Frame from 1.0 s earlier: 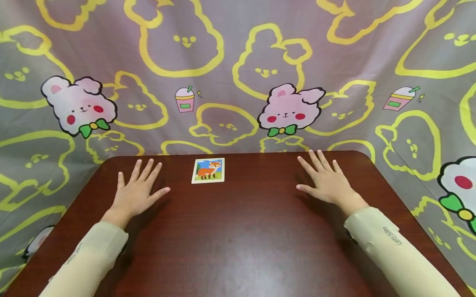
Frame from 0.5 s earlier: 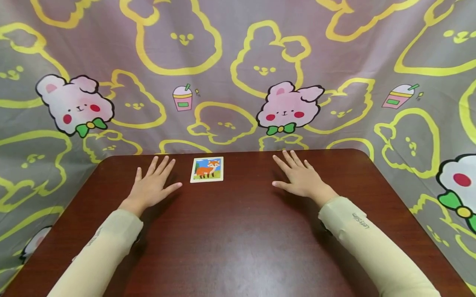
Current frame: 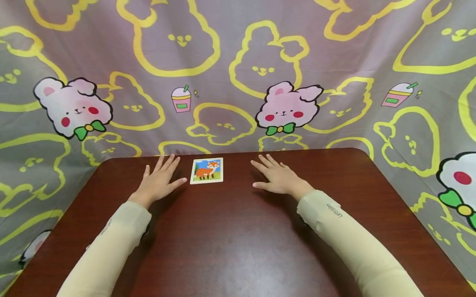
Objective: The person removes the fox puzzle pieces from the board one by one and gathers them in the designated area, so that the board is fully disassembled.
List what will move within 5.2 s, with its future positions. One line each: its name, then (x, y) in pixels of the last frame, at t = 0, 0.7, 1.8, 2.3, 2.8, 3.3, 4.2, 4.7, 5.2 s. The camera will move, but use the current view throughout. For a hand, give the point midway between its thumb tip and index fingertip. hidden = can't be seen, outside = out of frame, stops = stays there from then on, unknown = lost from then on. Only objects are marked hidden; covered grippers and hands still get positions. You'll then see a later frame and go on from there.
wooden fox puzzle board: (207, 170) (207, 170) (207, 170) (212, 174) (217, 179) (226, 186) (238, 195) (244, 203) (249, 211)
puzzle piece with cloud and treetop: (199, 164) (199, 164) (199, 164) (205, 167) (209, 173) (217, 179) (228, 188) (233, 195) (238, 202)
puzzle piece with sky and fox ear: (207, 163) (207, 163) (207, 163) (213, 167) (217, 172) (226, 178) (237, 187) (243, 194) (248, 201)
puzzle piece with fox face: (216, 163) (216, 163) (216, 163) (221, 168) (226, 173) (235, 177) (246, 188) (252, 193) (258, 201)
puzzle piece with tree and fox back: (198, 171) (198, 171) (198, 171) (204, 174) (208, 180) (217, 186) (228, 196) (234, 204) (239, 212)
right hand: (252, 173) (233, 176) (219, 180) (223, 184) (230, 188) (241, 194) (254, 205) (260, 213) (266, 222)

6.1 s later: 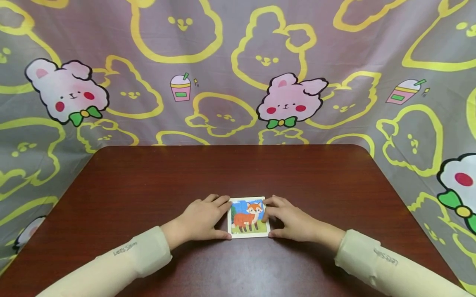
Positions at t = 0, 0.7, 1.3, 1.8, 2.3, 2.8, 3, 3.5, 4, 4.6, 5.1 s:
puzzle piece with cloud and treetop: (237, 207) (236, 208) (236, 208) (236, 208) (236, 208) (236, 207) (236, 206) (237, 205) (237, 205) (250, 201) (263, 194)
right hand: (266, 230) (241, 208) (237, 209) (236, 209) (237, 208) (236, 208) (235, 207) (236, 203) (236, 202) (250, 197) (262, 190)

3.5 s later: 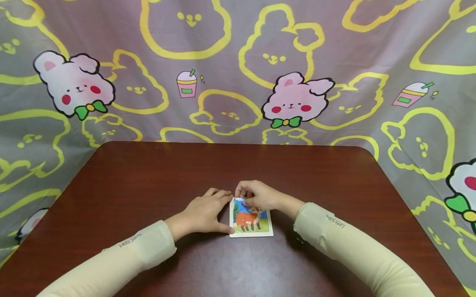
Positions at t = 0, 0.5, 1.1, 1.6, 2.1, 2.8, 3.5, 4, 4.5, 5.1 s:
puzzle piece with cloud and treetop: (239, 204) (240, 203) (253, 200) (266, 193) (275, 191) (279, 193) stops
right hand: (239, 201) (239, 201) (253, 196) (265, 189) (276, 188) (283, 186) (260, 193) (246, 202) (245, 207) (247, 207)

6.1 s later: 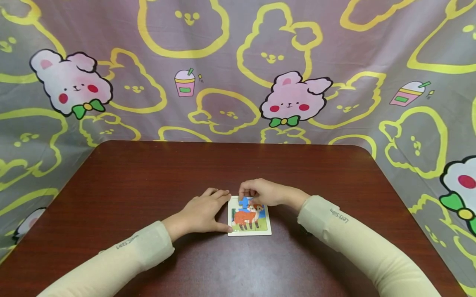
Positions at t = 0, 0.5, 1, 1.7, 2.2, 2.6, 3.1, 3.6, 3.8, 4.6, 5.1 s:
puzzle piece with sky and fox ear: (247, 202) (248, 201) (253, 200) (266, 196) (278, 193) (289, 190) (294, 191) (294, 192) (294, 192) hidden hidden
right hand: (244, 203) (246, 201) (251, 199) (264, 195) (276, 192) (288, 188) (293, 188) (294, 187) (291, 186) (256, 203) (254, 208)

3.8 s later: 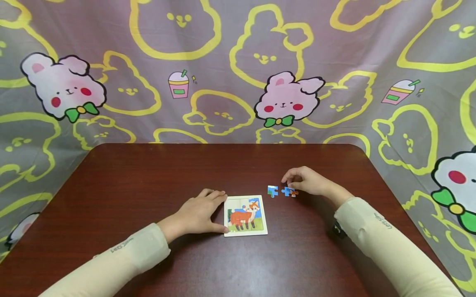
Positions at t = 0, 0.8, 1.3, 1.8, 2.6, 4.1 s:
right hand: (286, 185) (252, 203) (250, 207) (251, 208) (249, 209) (259, 205)

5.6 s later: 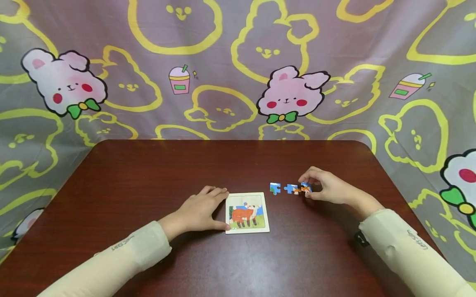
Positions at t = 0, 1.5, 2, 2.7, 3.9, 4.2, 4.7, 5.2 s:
puzzle piece with tree and fox back: (235, 213) (235, 213) (235, 213) (235, 213) (236, 212) (236, 211) (246, 208) (257, 206)
right hand: (302, 190) (270, 193) (244, 207) (239, 212) (238, 211) (239, 208) (247, 205) (259, 204)

